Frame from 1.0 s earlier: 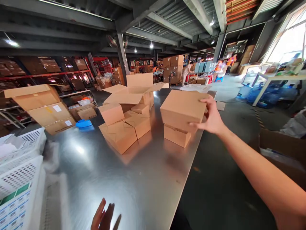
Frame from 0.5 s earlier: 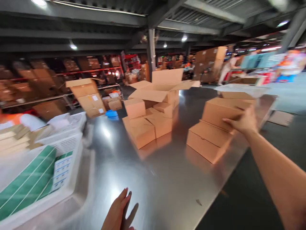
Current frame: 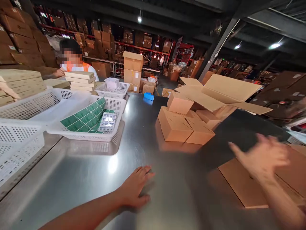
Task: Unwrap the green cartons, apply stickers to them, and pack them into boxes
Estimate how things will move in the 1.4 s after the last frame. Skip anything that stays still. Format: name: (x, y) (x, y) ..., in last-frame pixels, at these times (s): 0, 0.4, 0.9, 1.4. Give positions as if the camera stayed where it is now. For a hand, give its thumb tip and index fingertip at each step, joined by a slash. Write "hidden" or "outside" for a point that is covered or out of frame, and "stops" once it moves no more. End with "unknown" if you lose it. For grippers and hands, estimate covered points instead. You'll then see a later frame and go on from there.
brown cardboard box: (176, 128) (174, 128) (183, 147) (168, 174)
left hand: (147, 200)/(155, 176) (145, 193)/(152, 172) (146, 187)/(149, 168) (150, 175)/(149, 161)

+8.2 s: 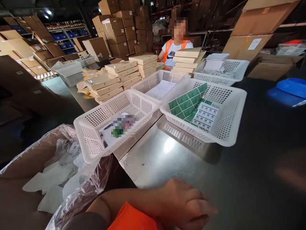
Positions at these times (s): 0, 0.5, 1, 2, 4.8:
brown cardboard box: hidden (285, 222) outside outside (288, 216)
left hand: (211, 221)/(218, 210) outside/(238, 187) (254, 229)/(237, 196) outside/(245, 194) outside/(253, 173)

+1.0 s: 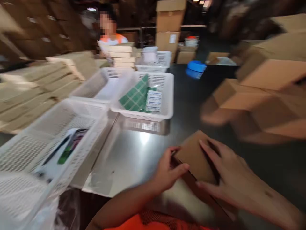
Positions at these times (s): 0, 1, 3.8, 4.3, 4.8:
brown cardboard box: (201, 163) (203, 167) (202, 145) (222, 131) (271, 94)
batch of wrapped green cartons: hidden (199, 163) hidden hidden (241, 146)
left hand: (189, 165)/(181, 150) (193, 164)/(183, 146) (199, 165)/(184, 129) (202, 153)/(188, 113) (239, 130)/(199, 85)
right hand: (196, 181)/(199, 143) (223, 138)/(226, 135) (209, 173)/(209, 151) unknown

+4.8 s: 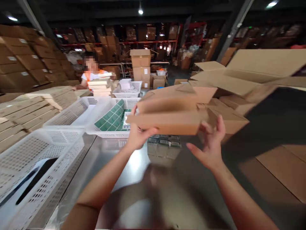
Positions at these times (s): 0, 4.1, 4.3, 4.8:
brown cardboard box: (168, 110) (158, 112) stops
brown cardboard box: (230, 120) (226, 171) (225, 169) (219, 169)
left hand: (155, 130)/(141, 108) (207, 165)/(200, 148) (205, 162)/(197, 147) (204, 168)/(193, 150)

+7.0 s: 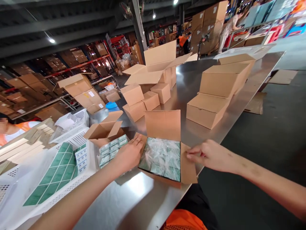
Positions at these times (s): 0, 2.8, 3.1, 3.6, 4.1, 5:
brown cardboard box: (164, 157) (179, 168) (181, 168) (169, 133) (159, 129) (168, 91)
batch of wrapped green cartons: (162, 158) (179, 170) (180, 169) hidden hidden (154, 137)
left hand: (137, 150)/(144, 142) (171, 139)/(166, 154) unknown
right hand: (188, 152)/(191, 159) (202, 143)/(192, 169) (196, 150)/(186, 177) (176, 147)/(180, 126) (165, 146)/(163, 131) (174, 87)/(176, 79)

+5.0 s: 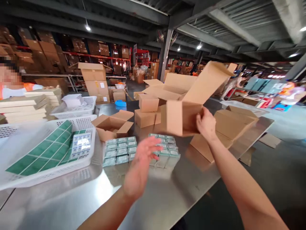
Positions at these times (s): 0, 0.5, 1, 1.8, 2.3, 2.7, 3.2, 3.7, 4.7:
brown cardboard box: (189, 115) (175, 123) (160, 124) stops
green carton: hidden hidden hidden (68, 198) (73, 210) (76, 203) (55, 219) outside outside
clear plastic wrapper: hidden hidden hidden (84, 196) (85, 212) (88, 207) outside outside hidden
right hand: (198, 114)/(200, 108) (179, 123)/(179, 124) (148, 140)/(148, 133) (93, 200)/(95, 174) (96, 227)/(90, 210) (94, 224)/(91, 214) (70, 228)/(83, 192) outside/(35, 209) (104, 197)/(105, 184)

